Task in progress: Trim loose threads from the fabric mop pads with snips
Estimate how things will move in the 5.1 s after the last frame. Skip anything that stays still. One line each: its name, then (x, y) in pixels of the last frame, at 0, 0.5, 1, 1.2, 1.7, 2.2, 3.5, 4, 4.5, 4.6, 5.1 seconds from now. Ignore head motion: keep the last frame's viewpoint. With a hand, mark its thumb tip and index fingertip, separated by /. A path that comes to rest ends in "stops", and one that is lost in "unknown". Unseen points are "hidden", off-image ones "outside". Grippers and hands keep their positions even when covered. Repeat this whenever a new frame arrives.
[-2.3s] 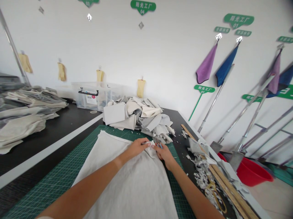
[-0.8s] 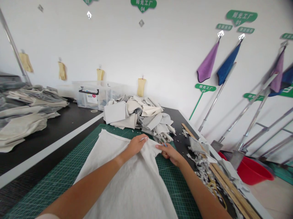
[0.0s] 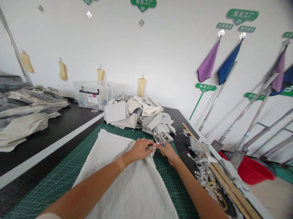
blue-handled thread snips: (163, 143) (163, 141) (163, 142) (164, 141) (163, 141) (162, 142) (157, 142) (155, 141) (154, 142) stops
left hand: (154, 149)/(155, 146) (153, 144)/(152, 145) (152, 142)/(153, 144) (150, 140)/(151, 142) (146, 139)/(148, 139) (152, 144)/(152, 144) (151, 141)/(150, 144) (151, 139)/(150, 142) stops
right hand: (155, 145)/(159, 148) (156, 144)/(159, 146) (157, 143)/(161, 146) (157, 142)/(162, 146) (156, 142)/(161, 147) (155, 144)/(156, 147) (153, 144)/(153, 145) (156, 140)/(155, 147) unknown

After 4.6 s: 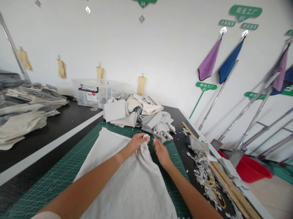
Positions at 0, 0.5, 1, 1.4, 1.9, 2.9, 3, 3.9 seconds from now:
blue-handled thread snips: (154, 141) (153, 142) (152, 142) (152, 142) (153, 141) (155, 141) (155, 141) (160, 142)

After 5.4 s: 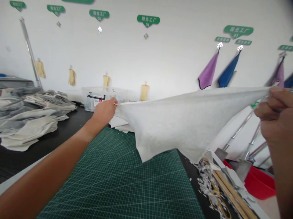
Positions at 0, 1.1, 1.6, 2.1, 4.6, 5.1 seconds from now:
white fabric mop pad: (183, 122) (153, 120) (159, 146) (151, 166) (18, 135) (18, 135)
light grey fabric mop pad: (118, 120) (118, 120) (118, 120) (118, 120) (118, 120) (121, 115)
blue-handled thread snips: hidden hidden (249, 83) (178, 117) (155, 162) (157, 163)
left hand: (115, 106)/(116, 104) (63, 41)/(59, 36) (127, 77)/(130, 81) (163, 111)/(161, 117) unknown

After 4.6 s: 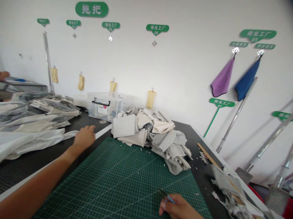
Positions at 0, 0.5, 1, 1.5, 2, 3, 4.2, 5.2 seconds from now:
light grey fabric mop pad: (124, 127) (125, 125) (126, 118) outside outside outside outside outside
blue-handled thread snips: (168, 198) (170, 202) (176, 182) (178, 185) (181, 188) (173, 201) (183, 202) (144, 160)
right hand: (161, 202)/(160, 213) (165, 206)/(163, 216) (172, 188)/(165, 188) (193, 195)/(178, 208) (174, 188)/(185, 207) (162, 198)/(167, 209) (178, 204)/outside (144, 161)/(144, 164)

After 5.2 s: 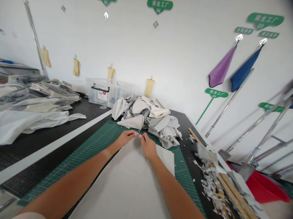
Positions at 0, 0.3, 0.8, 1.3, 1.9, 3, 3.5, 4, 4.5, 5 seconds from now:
light grey fabric mop pad: (130, 182) (129, 184) (129, 184) (129, 184) (129, 184) (127, 177) (132, 178) (133, 179) stops
blue-handled thread snips: (142, 136) (140, 136) (140, 136) (140, 136) (140, 136) (156, 138) (165, 143) (165, 144) (166, 144) (163, 144)
left hand: (137, 134)/(139, 135) (137, 134)/(139, 136) (138, 135)/(139, 136) (138, 135)/(139, 137) (138, 136)/(139, 138) (118, 133)/(118, 133) (154, 141)/(152, 137) (157, 144)/(157, 141) (160, 139)/(159, 140) (160, 143)/(161, 143)
right hand: (142, 136)/(142, 139) (141, 137)/(142, 140) (141, 137)/(141, 140) (141, 137)/(141, 140) (141, 137)/(141, 141) (157, 138)/(155, 144) (167, 144)/(165, 149) (166, 145)/(165, 149) (168, 145)/(165, 149) (165, 146)/(164, 150)

